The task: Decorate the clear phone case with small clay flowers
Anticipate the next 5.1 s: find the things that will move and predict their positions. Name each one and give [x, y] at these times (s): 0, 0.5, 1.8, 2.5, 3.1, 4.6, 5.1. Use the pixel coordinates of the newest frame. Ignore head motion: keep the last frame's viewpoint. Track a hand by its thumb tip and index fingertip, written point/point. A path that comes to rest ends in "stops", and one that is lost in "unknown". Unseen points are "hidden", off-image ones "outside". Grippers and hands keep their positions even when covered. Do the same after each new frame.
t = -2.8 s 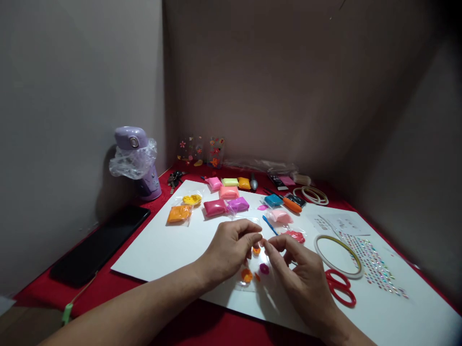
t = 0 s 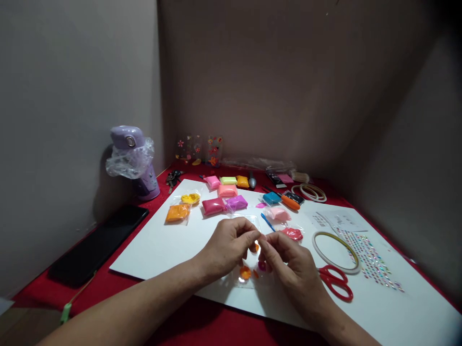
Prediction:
small pale pink clay flower: hidden hidden hidden [259, 243] [260, 241] hidden [257, 227]
left hand: [261, 232]/[258, 242] [265, 235]/[259, 243] [264, 237]/[260, 243] [261, 236]/[260, 244] [262, 233]/[257, 244] [266, 239]/[263, 245] [258, 223]/[251, 230]
right hand: [262, 241]/[262, 254] [265, 240]/[263, 254] [264, 241]/[266, 256] [264, 241]/[267, 258] [266, 240]/[268, 257] [270, 240]/[269, 251] [271, 239]/[268, 244]

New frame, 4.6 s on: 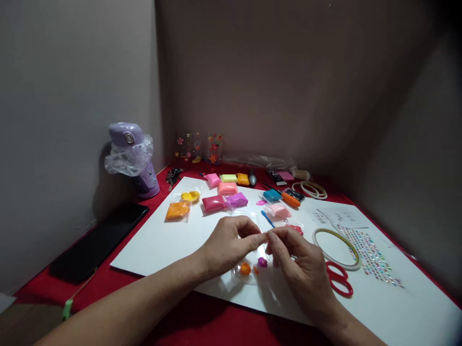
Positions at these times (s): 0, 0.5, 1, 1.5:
small pale pink clay flower: hidden [257, 223] [219, 203] [215, 221]
left hand: [266, 236]/[263, 241] [258, 220]/[251, 227] [218, 200]/[216, 207] [214, 216]/[211, 219]

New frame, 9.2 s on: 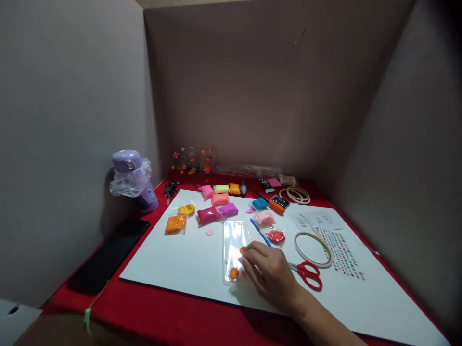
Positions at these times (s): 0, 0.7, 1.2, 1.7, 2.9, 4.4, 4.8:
clear phone case with clay flowers: [236, 251] [236, 251] [239, 252] [237, 257] [241, 222] [240, 216] [240, 214]
right hand: [245, 257]/[247, 269] [259, 239]/[259, 252] [258, 240]/[262, 254] [262, 236]/[261, 247] [252, 235]/[256, 245] [258, 229]/[253, 237] [257, 231]/[253, 237]

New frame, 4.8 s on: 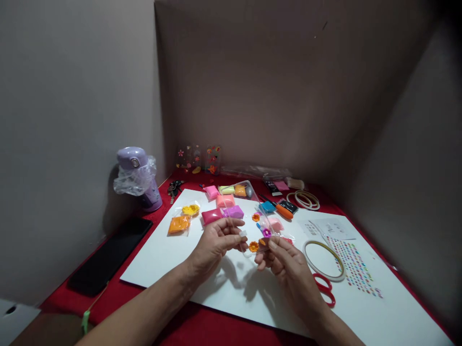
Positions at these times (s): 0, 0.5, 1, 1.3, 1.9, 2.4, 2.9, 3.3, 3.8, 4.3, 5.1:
left hand: [248, 237]/[244, 225] [247, 238]/[245, 225] [248, 237]/[246, 223] [247, 238]/[245, 224] [248, 237]/[245, 223] [247, 237]/[245, 225] [245, 233]/[244, 223] [245, 234]/[243, 223] [245, 234]/[241, 225] [243, 232]/[238, 224] [239, 227]/[234, 222]
right hand: [268, 240]/[262, 246] [269, 239]/[262, 245] [270, 238]/[262, 244] [270, 239]/[262, 246] [270, 238]/[263, 244] [269, 239]/[261, 245] [267, 241]/[260, 245] [268, 239]/[262, 244] [266, 240]/[260, 247] [264, 241]/[258, 247] [275, 238]/[272, 231]

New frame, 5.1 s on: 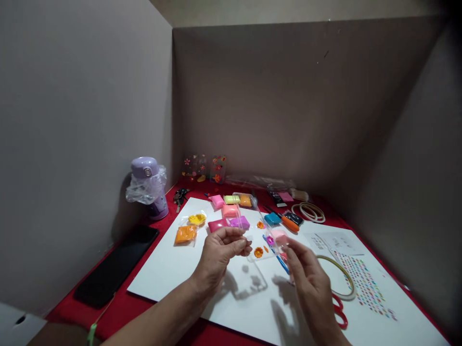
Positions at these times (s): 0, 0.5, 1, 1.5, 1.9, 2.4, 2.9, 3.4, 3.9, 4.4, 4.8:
clear phone case with clay flowers: [254, 227] [254, 225] [251, 226] [251, 226] [251, 226] [251, 228] [254, 233] [255, 231] [255, 233] [262, 236] [264, 237]
right hand: [285, 252]/[282, 244] [261, 250]/[256, 254] [256, 251]/[254, 254] [257, 246]/[256, 252] [254, 248]/[251, 252] [258, 245]/[256, 251] [338, 222]/[335, 225] [334, 227]/[326, 228] [332, 227]/[323, 224] [328, 227]/[317, 221] [325, 216]/[319, 225]

